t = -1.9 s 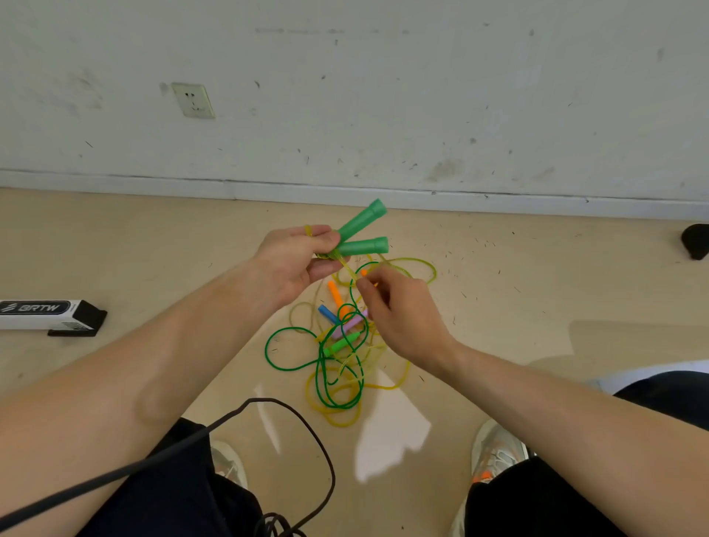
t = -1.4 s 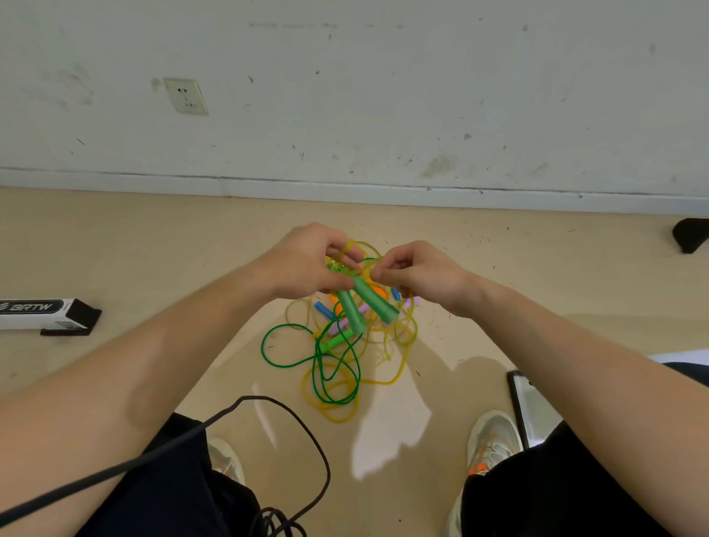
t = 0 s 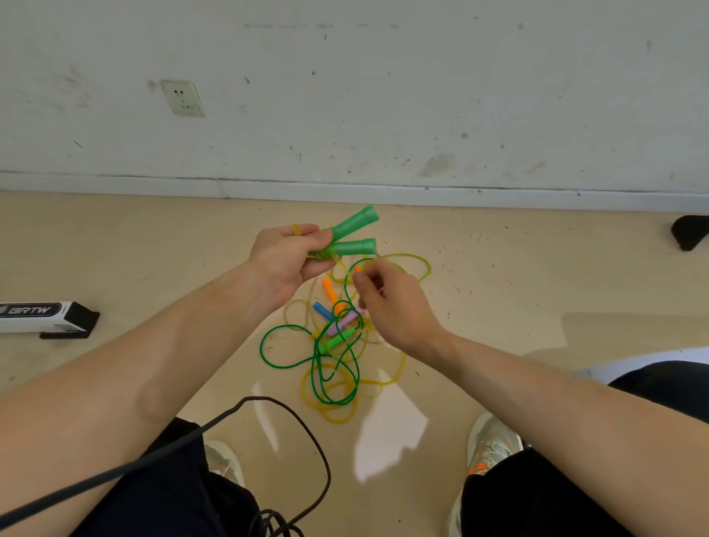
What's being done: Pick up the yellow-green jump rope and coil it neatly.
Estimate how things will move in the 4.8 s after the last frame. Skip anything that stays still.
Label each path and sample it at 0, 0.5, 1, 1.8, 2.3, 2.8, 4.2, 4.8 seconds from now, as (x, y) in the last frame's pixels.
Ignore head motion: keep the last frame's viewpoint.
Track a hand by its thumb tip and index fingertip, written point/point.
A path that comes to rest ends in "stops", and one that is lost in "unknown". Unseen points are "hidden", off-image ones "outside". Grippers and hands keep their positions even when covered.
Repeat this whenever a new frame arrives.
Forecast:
yellow-green jump rope with green handles: (340, 239) (355, 286) (341, 271) (340, 238) (338, 231) (347, 287) (348, 255) (348, 284)
left hand: (331, 238)/(321, 233) (345, 281)/(352, 261) (341, 257)/(334, 234) (337, 236)/(316, 227) (331, 226)/(323, 217) (344, 290)/(349, 259) (347, 249)/(346, 248) (350, 281)/(341, 252)
right hand: (361, 270)/(361, 287) (382, 284)/(398, 290) (357, 266)/(352, 279) (349, 280)/(350, 302) (363, 281)/(361, 284) (371, 262)/(389, 285) (352, 284)/(381, 309) (367, 262)/(355, 276)

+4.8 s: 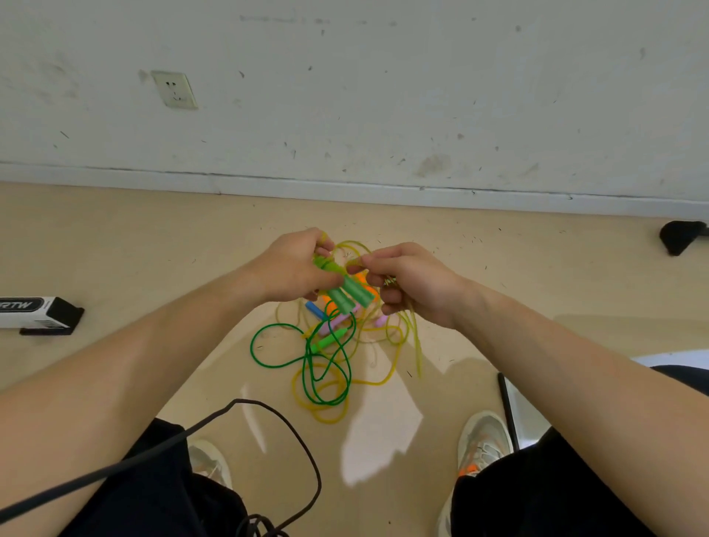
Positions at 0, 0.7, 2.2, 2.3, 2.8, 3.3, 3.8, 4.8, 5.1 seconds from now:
yellow-green jump rope with green handles: (342, 282) (337, 254) (347, 264) (354, 274) (361, 290) (377, 318) (372, 283) (387, 289) (379, 287)
left hand: (344, 280)/(335, 250) (323, 262)/(316, 245) (362, 275)/(330, 236) (366, 288)/(344, 242) (369, 306)/(364, 270) (382, 315)/(367, 272) (386, 304)/(375, 256) (340, 215)/(379, 232) (347, 237)/(373, 247)
right hand: (362, 260)/(349, 275) (345, 284)/(321, 274) (370, 266)/(373, 266) (363, 266)/(370, 261) (351, 275)/(360, 274) (401, 265)/(349, 278) (379, 240)/(377, 258) (387, 240)/(391, 265) (377, 239)/(383, 267)

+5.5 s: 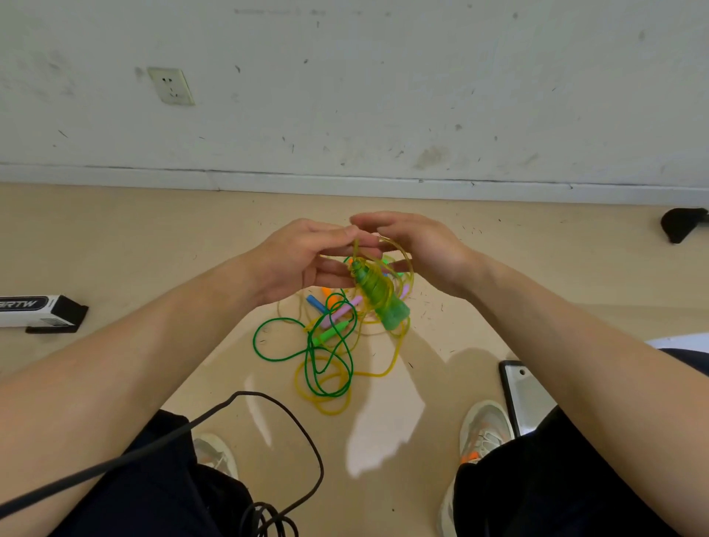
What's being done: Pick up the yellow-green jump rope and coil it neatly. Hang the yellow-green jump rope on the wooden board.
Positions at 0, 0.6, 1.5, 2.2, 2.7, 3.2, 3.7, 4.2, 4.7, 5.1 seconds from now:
yellow-green jump rope with green handles: (378, 290) (381, 294) (377, 295) (366, 299) (365, 289) (368, 284) (372, 267) (357, 172) outside hidden
left hand: (356, 234)/(375, 245) (362, 240)/(379, 251) (344, 236)/(350, 228) (345, 235)/(356, 228) (350, 231)/(353, 220) (356, 224)/(351, 208) (362, 226)/(359, 213) (342, 129)/(340, 123) outside unknown
right hand: (378, 233)/(351, 226) (374, 240)/(373, 244) (367, 252)/(365, 259) (355, 267)/(377, 285) (355, 268)/(381, 284) (354, 247)/(353, 247) (368, 221)/(366, 217) (362, 126)/(360, 125) outside unknown

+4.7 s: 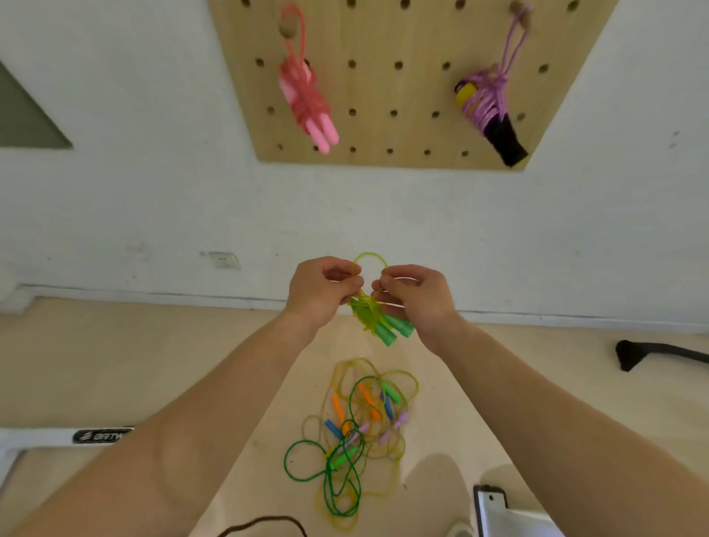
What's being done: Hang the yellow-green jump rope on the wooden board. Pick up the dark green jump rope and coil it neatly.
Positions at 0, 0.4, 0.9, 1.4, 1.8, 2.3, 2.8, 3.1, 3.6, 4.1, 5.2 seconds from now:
yellow-green jump rope with green handles: (374, 316) (408, 194) outside outside outside outside outside outside outside hidden hidden
left hand: (361, 282)/(359, 274) (380, 113)/(377, 103) outside outside outside outside outside outside (370, 27)/(343, 40) (359, 294)/(350, 283) (358, 457)/(351, 456)
right hand: (384, 280)/(383, 278) (442, 94)/(432, 107) outside outside outside outside outside outside (496, 36)/(491, 30) (395, 298)/(395, 285) (372, 461)/(375, 452)

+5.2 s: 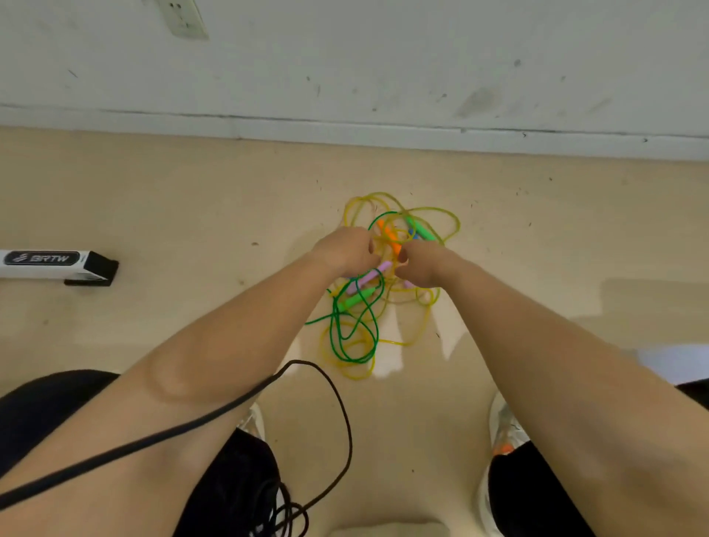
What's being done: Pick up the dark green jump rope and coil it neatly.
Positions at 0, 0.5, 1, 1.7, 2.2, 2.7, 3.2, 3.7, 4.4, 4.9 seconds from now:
dark green jump rope with light green handles: (353, 312) (353, 312) (351, 314) (358, 274) (389, 282) (367, 254) (353, 201) (389, 234) (367, 165) (349, 163)
left hand: (378, 258)/(367, 262) (363, 286)/(361, 285) (358, 287)/(358, 291) (393, 234)/(379, 238) (350, 154)/(355, 171) (400, 229)/(385, 230) (329, 94)/(338, 131) (367, 219)/(365, 219) (350, 115)/(349, 141) (294, 121)/(294, 137)
right hand: (398, 267)/(403, 263) (387, 290)/(379, 283) (382, 289)/(372, 286) (398, 214)/(402, 222) (443, 189)/(459, 214) (445, 117)/(434, 125) (384, 243)/(360, 280) (429, 205)/(416, 210) (412, 242)/(391, 228) (413, 220)/(412, 238)

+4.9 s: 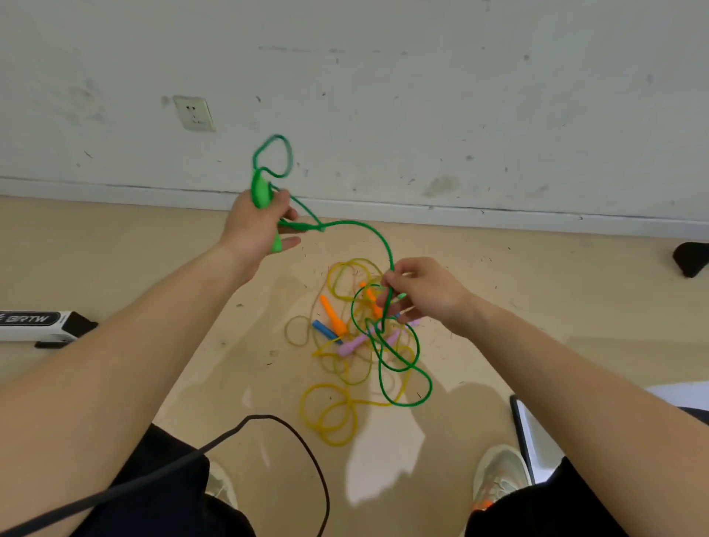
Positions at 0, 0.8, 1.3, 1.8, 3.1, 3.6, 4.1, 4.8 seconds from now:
dark green jump rope with light green handles: (332, 227) (362, 245) (335, 217) (305, 229) (330, 249) (318, 251) (350, 249) (337, 267)
left hand: (288, 194)/(287, 205) (364, 243)/(362, 248) (333, 204)/(337, 204) (278, 216)/(274, 207) (309, 235)/(298, 248) (273, 233)/(260, 250) (354, 227)/(331, 249) (330, 251)/(295, 257)
right hand: (386, 274)/(386, 289) (443, 210)/(419, 230) (359, 297)/(371, 305) (391, 281)/(400, 286) (404, 274)/(400, 284) (456, 276)/(464, 302) (404, 314)/(392, 269) (366, 283)/(382, 239)

